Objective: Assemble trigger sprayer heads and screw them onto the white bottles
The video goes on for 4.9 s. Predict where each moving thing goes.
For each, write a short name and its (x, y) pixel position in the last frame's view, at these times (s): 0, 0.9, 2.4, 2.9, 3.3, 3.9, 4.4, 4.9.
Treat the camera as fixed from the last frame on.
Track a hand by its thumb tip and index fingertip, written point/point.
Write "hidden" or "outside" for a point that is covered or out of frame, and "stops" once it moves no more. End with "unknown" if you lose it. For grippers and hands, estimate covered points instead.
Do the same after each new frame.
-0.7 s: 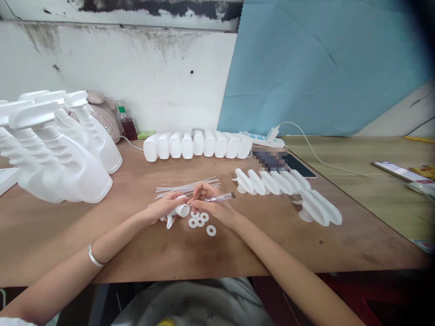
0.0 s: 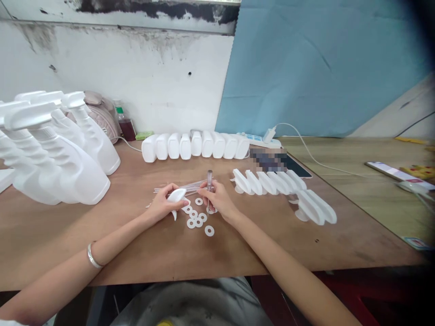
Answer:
white trigger sprayer head: (177, 198) (198, 214) (305, 211) stops
small metal tool with clear handle: (210, 188) hidden (198, 207) (198, 207) (198, 207) (198, 207) (198, 207) hidden
white spray bottle with trigger head: (71, 164) (71, 164) (71, 164) (71, 164) (71, 164) (71, 164) (95, 173) (142, 191)
left hand: (190, 201)/(181, 196) (192, 217)/(193, 196) (191, 210)/(190, 213) (191, 210)/(190, 213) (191, 210)/(190, 213) (180, 200)/(185, 198) unknown
right hand: (198, 190)/(201, 189) (210, 215)/(210, 210) (306, 216)/(311, 215) (307, 215)/(315, 217) (309, 215)/(318, 217) (231, 244)/(255, 278) (192, 240)/(208, 260) (147, 222)/(163, 167)

